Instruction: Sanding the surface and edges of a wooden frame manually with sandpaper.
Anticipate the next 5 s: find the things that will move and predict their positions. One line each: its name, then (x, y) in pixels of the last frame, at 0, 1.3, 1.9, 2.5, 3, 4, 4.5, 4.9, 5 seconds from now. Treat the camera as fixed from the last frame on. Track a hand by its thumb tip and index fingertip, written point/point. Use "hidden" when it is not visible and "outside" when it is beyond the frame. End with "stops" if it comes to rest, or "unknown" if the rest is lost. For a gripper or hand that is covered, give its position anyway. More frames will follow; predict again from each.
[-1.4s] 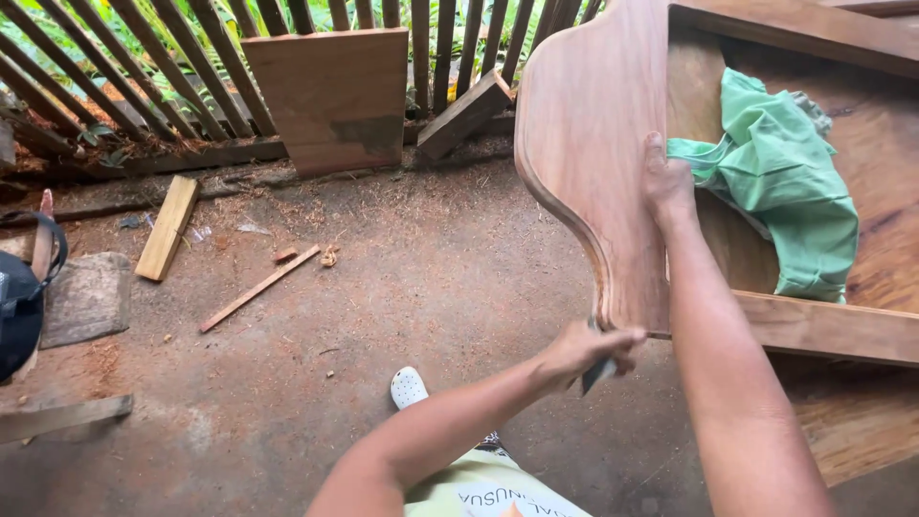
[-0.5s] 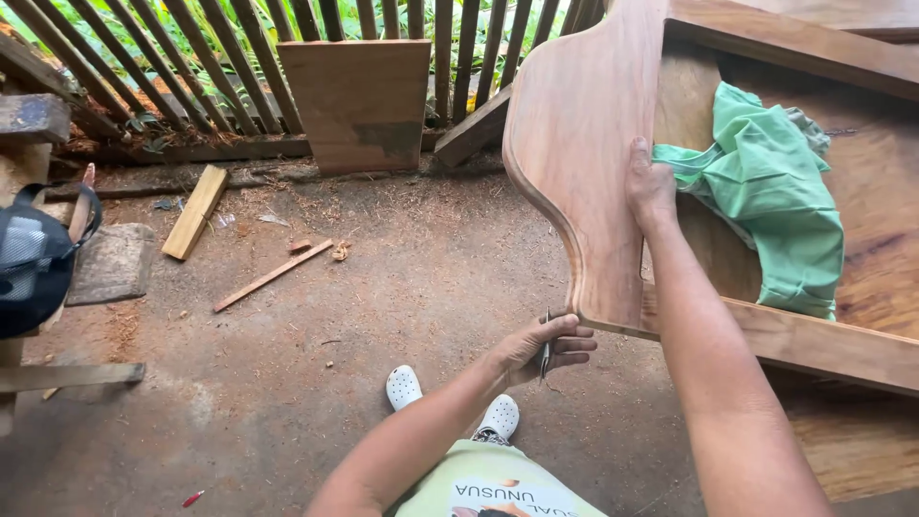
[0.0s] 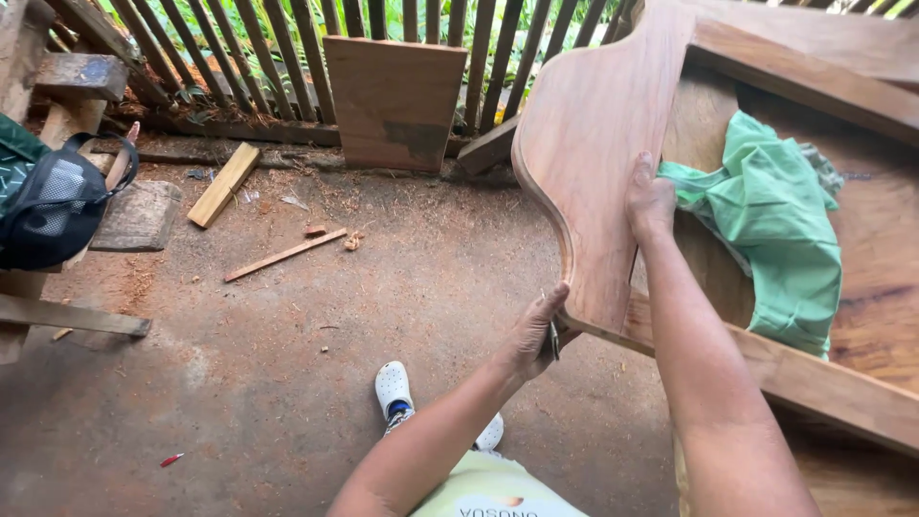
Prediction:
wooden frame with curved top panel: (592, 151) (603, 149) (604, 149) (607, 118) (590, 98) (585, 157) stops
small folded gray sandpaper: (553, 333) (545, 324) (552, 214) (526, 105) (471, 139) (368, 200) (293, 277) hidden hidden
left hand: (560, 288)/(572, 291) (582, 281)/(580, 286) (593, 178)/(544, 180) (573, 92)/(540, 70) (582, 11)/(567, 16) (347, 146)/(383, 144) (252, 239)/(285, 237) (370, 209)/(378, 199) (360, 196)/(372, 208)
right hand: (640, 154)/(638, 190) (641, 156)/(633, 192) (639, 159)/(633, 196) (648, 155)/(634, 193) (638, 146)/(628, 191) (751, 134)/(719, 124) (332, 262)/(364, 233) (328, 145)/(360, 96) (338, 174)/(363, 130)

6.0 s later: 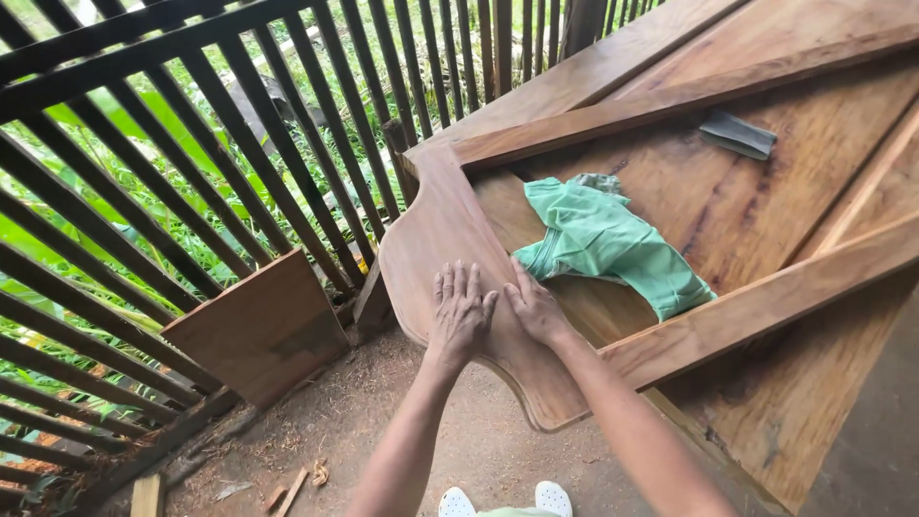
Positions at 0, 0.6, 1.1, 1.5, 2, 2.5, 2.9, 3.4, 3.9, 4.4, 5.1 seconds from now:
wooden frame with curved top panel: (452, 266) (453, 277) (451, 283) (460, 288) (477, 292) (477, 283) (480, 290) (474, 279) (472, 291) (473, 283) (482, 296)
small folded gray sandpaper: hidden hidden hidden hidden hidden hidden hidden hidden hidden (552, 310) (580, 346)
left hand: (495, 296)/(474, 269) (484, 277)/(469, 253) (567, 347)/(543, 315) (579, 330)/(548, 298) (514, 222)/(492, 202) (586, 334)/(554, 303) (506, 226)/(482, 210) (580, 317)/(552, 287) (572, 316)/(555, 278) (540, 275)/(521, 243) (563, 316)/(552, 279)
right hand: (503, 286)/(508, 260) (555, 293)/(539, 302) (512, 263)/(493, 287) (521, 262)/(490, 291) (538, 255)/(503, 291) (541, 245)/(504, 281) (544, 256)/(508, 291) (539, 245)/(499, 279) (542, 249)/(504, 284) (535, 248)/(498, 278) (539, 269)/(506, 296)

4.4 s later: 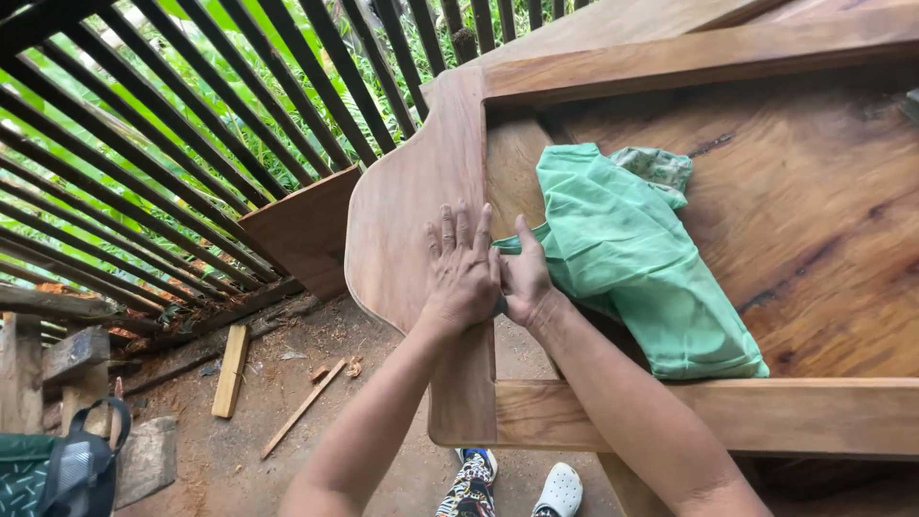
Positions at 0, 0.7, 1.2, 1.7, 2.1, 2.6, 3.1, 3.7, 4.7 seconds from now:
wooden frame with curved top panel: (428, 244) (431, 261) (405, 282) (403, 282) (398, 284) (420, 280) (396, 277) (395, 273) (398, 289)
small folded gray sandpaper: (497, 303) (505, 357) (482, 403) (456, 200) (464, 427) (463, 189) (461, 398) (453, 235) (433, 281)
left hand: (497, 256)/(486, 211) (501, 315)/(501, 267) (472, 343)/(456, 302) (446, 163)/(428, 144) (458, 365)/(436, 325) (454, 150)/(431, 130) (458, 334)/(432, 293) (449, 191)/(430, 168) (436, 237)/(415, 209)
right hand: (519, 218)/(465, 244) (515, 246)/(468, 267) (494, 256)/(442, 288) (492, 254)/(439, 291) (497, 263)/(445, 294) (504, 255)/(451, 287) (493, 256)/(438, 287) (494, 254)/(444, 283) (470, 283)/(451, 293)

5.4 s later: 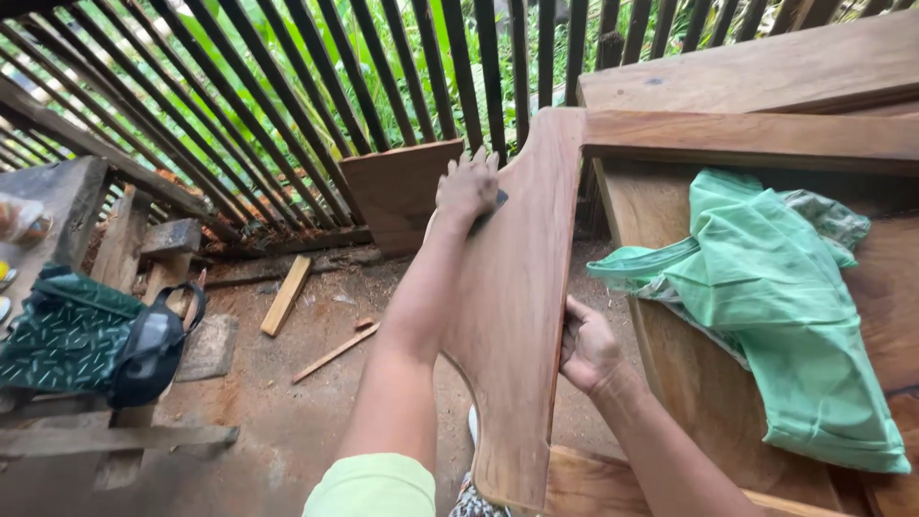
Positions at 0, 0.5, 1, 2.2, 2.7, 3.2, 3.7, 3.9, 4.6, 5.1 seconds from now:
wooden frame with curved top panel: (503, 280) (502, 271) (527, 276) (515, 295) (502, 271) (505, 293) (494, 301) (498, 309) (478, 303) (444, 287)
small folded gray sandpaper: (491, 207) (499, 400) hidden outside (464, 479) (410, 477) (376, 468) (380, 402) (403, 374) (376, 356)
left hand: (502, 158)/(482, 147) (497, 340)/(481, 305) (471, 308)/(445, 269) (431, 471)/(413, 424) (437, 433)/(478, 452) (392, 443)/(439, 441) (350, 412)/(399, 406) (383, 351)/(404, 354) (420, 323)/(432, 336) (384, 302)/(399, 313)
right hand: (573, 295)/(551, 299) (571, 302)/(547, 306) (573, 313)/(554, 320) (556, 330)/(534, 339) (559, 316)/(539, 322) (531, 506)/(554, 438) (578, 473)/(584, 422) outside/(824, 490) outside outside

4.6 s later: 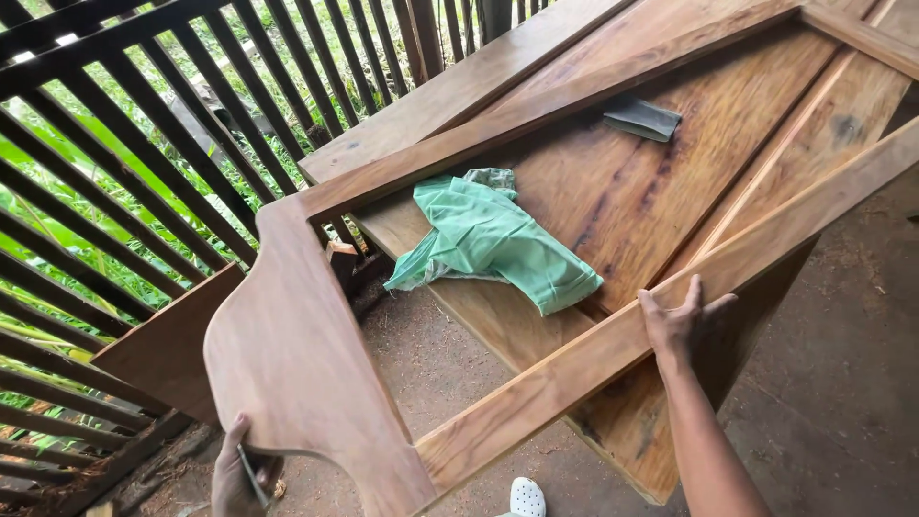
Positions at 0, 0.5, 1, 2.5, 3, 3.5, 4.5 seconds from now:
wooden frame with curved top panel: (292, 366) (256, 374) (262, 343) stops
small folded gray sandpaper: (254, 475) (217, 481) (183, 419) hidden hidden hidden hidden
left hand: (242, 416)/(268, 424) (196, 424)/(222, 426) (177, 352)/(174, 355) (359, 403)/(336, 409) (324, 340)/(305, 350) (292, 258)/(278, 260) (339, 345)/(326, 349)
right hand: (642, 291)/(698, 275) (599, 282)/(653, 263) unknown

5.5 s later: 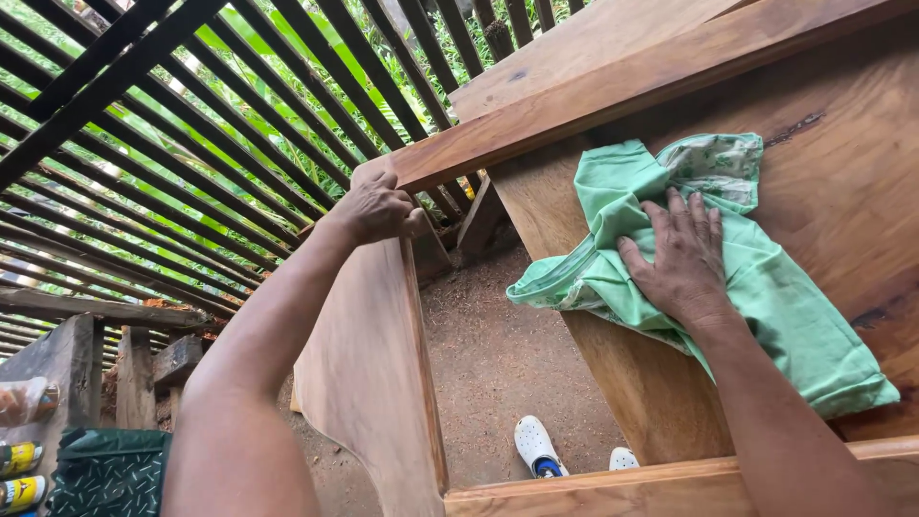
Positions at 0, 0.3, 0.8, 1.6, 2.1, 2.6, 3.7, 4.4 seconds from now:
small folded gray sandpaper: hidden (413, 235) (405, 217) (410, 214) (408, 225) hidden hidden (426, 454)
left hand: (416, 217)/(401, 220) (418, 226)/(403, 232) (415, 211)/(405, 210) (412, 199)/(397, 208) (410, 214)/(405, 217) (435, 382)/(421, 383) (417, 350)/(400, 366) (443, 491)/(418, 495)

